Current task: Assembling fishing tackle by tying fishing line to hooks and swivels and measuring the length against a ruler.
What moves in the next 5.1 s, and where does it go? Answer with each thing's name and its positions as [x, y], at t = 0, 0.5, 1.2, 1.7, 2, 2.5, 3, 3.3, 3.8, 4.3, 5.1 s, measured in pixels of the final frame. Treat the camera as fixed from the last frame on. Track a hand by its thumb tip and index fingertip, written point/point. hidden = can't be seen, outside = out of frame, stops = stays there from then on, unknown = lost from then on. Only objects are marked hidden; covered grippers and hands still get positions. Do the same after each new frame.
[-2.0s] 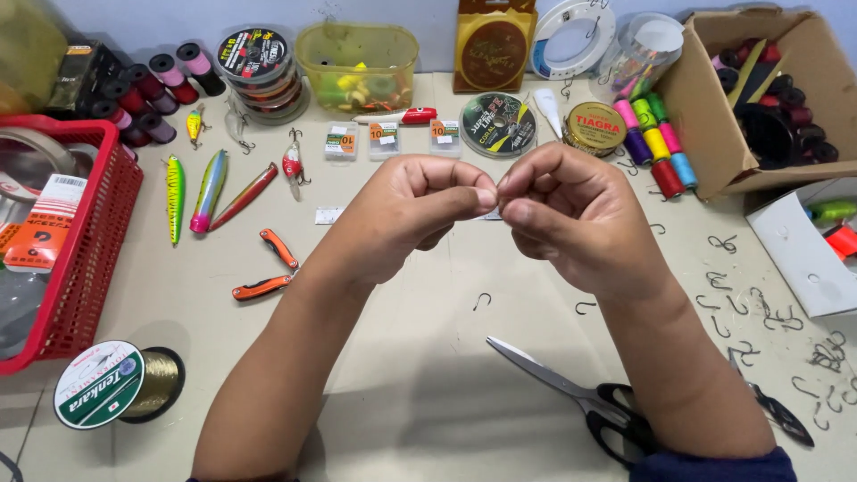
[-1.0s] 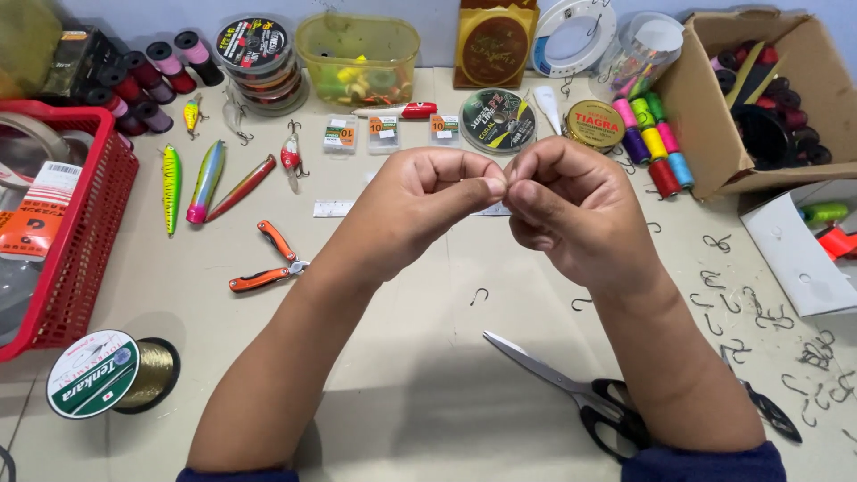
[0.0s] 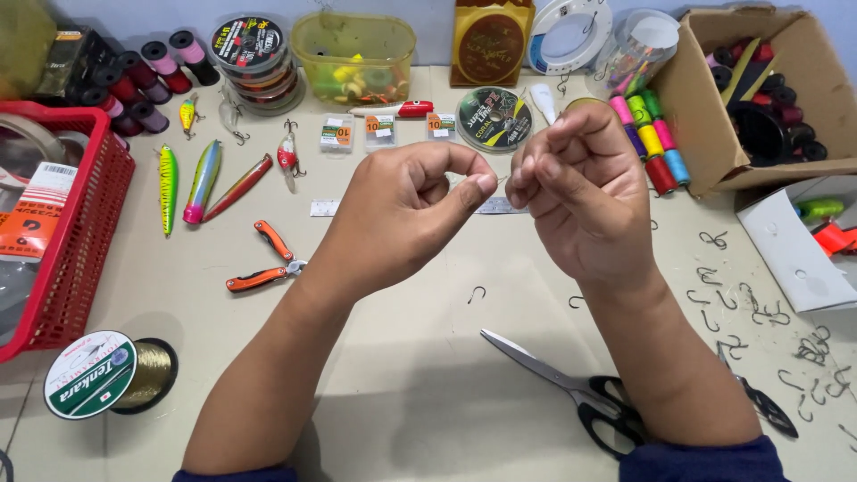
thin clear fishing line: [503, 177] [499, 181] [501, 182] [491, 181] [492, 182] [490, 181] [489, 172] [501, 162] [506, 158] [510, 168] [514, 182]
left hand: [490, 182]/[488, 194] [485, 180]/[483, 194] [481, 183]/[478, 186] [486, 184]/[475, 183] [469, 181]/[473, 186] [476, 183]/[469, 201] [453, 173]/[455, 187] [456, 172]/[477, 149] [451, 162]/[475, 160] [449, 181]/[483, 164] [460, 201]/[495, 212]
right hand: [545, 163]/[559, 135] [553, 176]/[548, 161] [529, 188]/[520, 170] [496, 184]/[496, 186] [506, 179]/[504, 189] [499, 180]/[507, 179] [510, 171]/[519, 173] [528, 151]/[538, 163] [535, 148]/[546, 166] [589, 139]/[579, 130] [530, 184]/[532, 155]

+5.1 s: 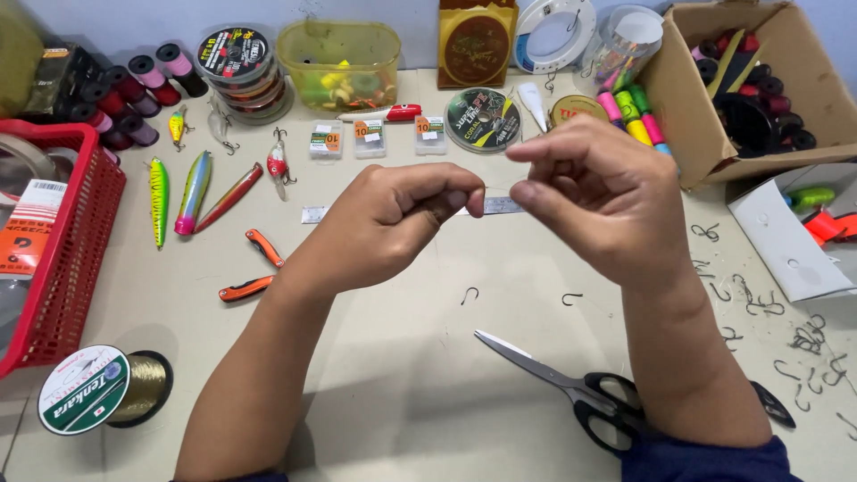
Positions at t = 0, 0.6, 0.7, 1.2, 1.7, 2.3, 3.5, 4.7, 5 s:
thin clear fishing line: [495, 185] [494, 182] [494, 182] [466, 184] [454, 169] [449, 184] [462, 158] [463, 194] [451, 191]
left hand: [443, 205]/[478, 215] [434, 211]/[483, 210] [435, 208]/[481, 208] [445, 183]/[464, 205] [431, 143]/[460, 135] [439, 148]/[470, 145] [402, 157]/[403, 168] [453, 178]/[449, 191] [428, 167]/[430, 177]
right hand: [512, 186]/[512, 157] [516, 161]/[511, 169] [517, 160]/[511, 168] [566, 153]/[560, 100] [463, 188]/[460, 167] [462, 192]/[463, 202] [522, 162]/[524, 159] [474, 208]/[453, 171] [486, 204]/[466, 208]

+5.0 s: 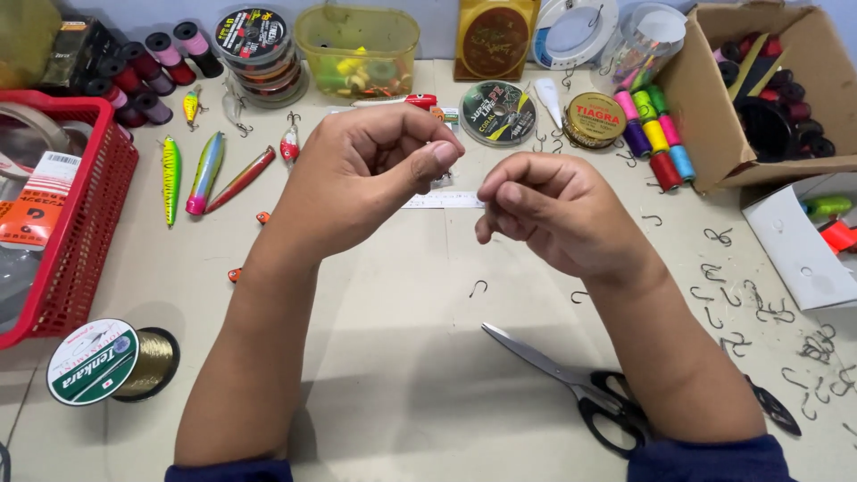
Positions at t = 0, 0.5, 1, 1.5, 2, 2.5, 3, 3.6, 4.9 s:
thin clear fishing line: [471, 177] [476, 182] [474, 160] [466, 148] [457, 138] [483, 178] [491, 170] [485, 181] [488, 167]
left hand: [452, 150]/[452, 161] [475, 166]/[474, 180] [436, 148]/[437, 157] [394, 143]/[382, 167] [388, 117]/[370, 153] [481, 160]/[480, 174] [489, 169]/[501, 182] [478, 166]/[474, 192] [482, 154]/[498, 146]
right hand: [505, 192]/[484, 196] [483, 200]/[477, 198] [523, 175]/[513, 175] [534, 151]/[543, 142] [524, 151]/[529, 147] [484, 187]/[489, 182] [486, 175]/[500, 161] [493, 181]/[493, 193] [506, 182]/[502, 195]

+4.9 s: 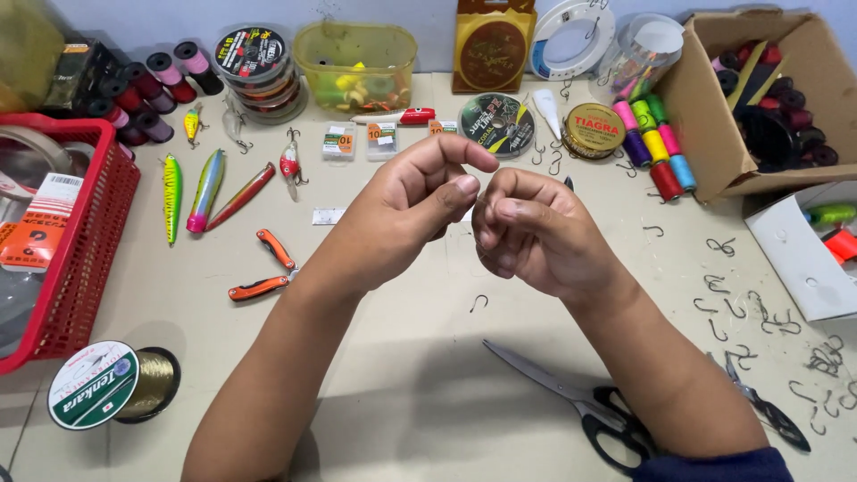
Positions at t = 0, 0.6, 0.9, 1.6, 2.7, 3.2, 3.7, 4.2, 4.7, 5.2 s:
thin clear fishing line: [482, 191] [491, 201] [484, 189] [505, 189] [501, 187] [499, 195] [510, 183] [508, 186] [505, 193] [497, 212]
left hand: [475, 180]/[491, 170] [484, 202]/[474, 216] [471, 187]/[469, 200] [495, 193]/[494, 202] [491, 187]/[486, 199] [487, 186]/[484, 197] [499, 188]/[500, 196] [497, 187]/[494, 193] [488, 186]/[490, 187] [488, 198]/[489, 209]
right hand: [500, 206]/[497, 217] [512, 191]/[503, 208] [518, 175]/[506, 150] [525, 189]/[515, 149] [516, 187]/[515, 184] [512, 199]/[514, 207] [523, 193]/[515, 142] [524, 195]/[493, 171] [526, 196]/[522, 177] [524, 201]/[538, 195]

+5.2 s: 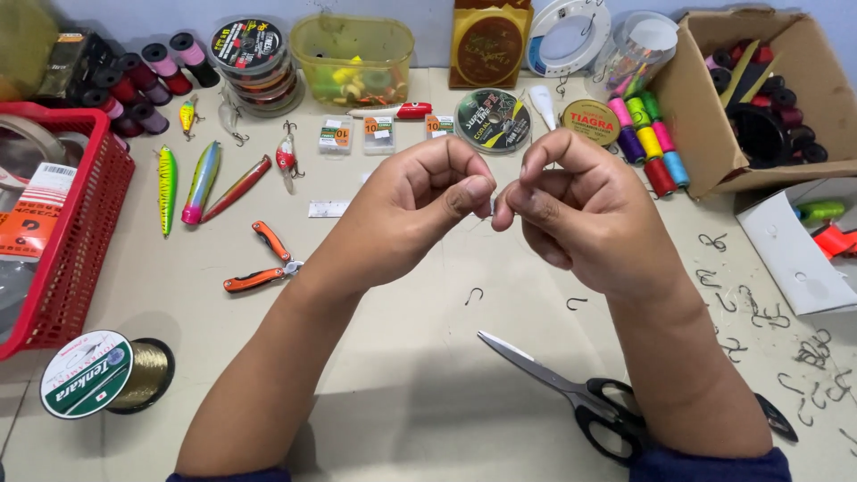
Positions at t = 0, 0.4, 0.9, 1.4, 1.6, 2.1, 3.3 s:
left hand: [485, 183]/[486, 195] [473, 173]/[471, 180] [478, 175]/[477, 182] [487, 181]/[486, 188] [482, 184]/[489, 186] [490, 194]/[495, 206] [479, 189]/[472, 213]
right hand: [521, 188]/[534, 183] [505, 189]/[512, 167] [528, 184]/[502, 158] [515, 201]/[515, 123] [515, 202]/[501, 128] [537, 205]/[493, 158] [525, 186]/[484, 152]

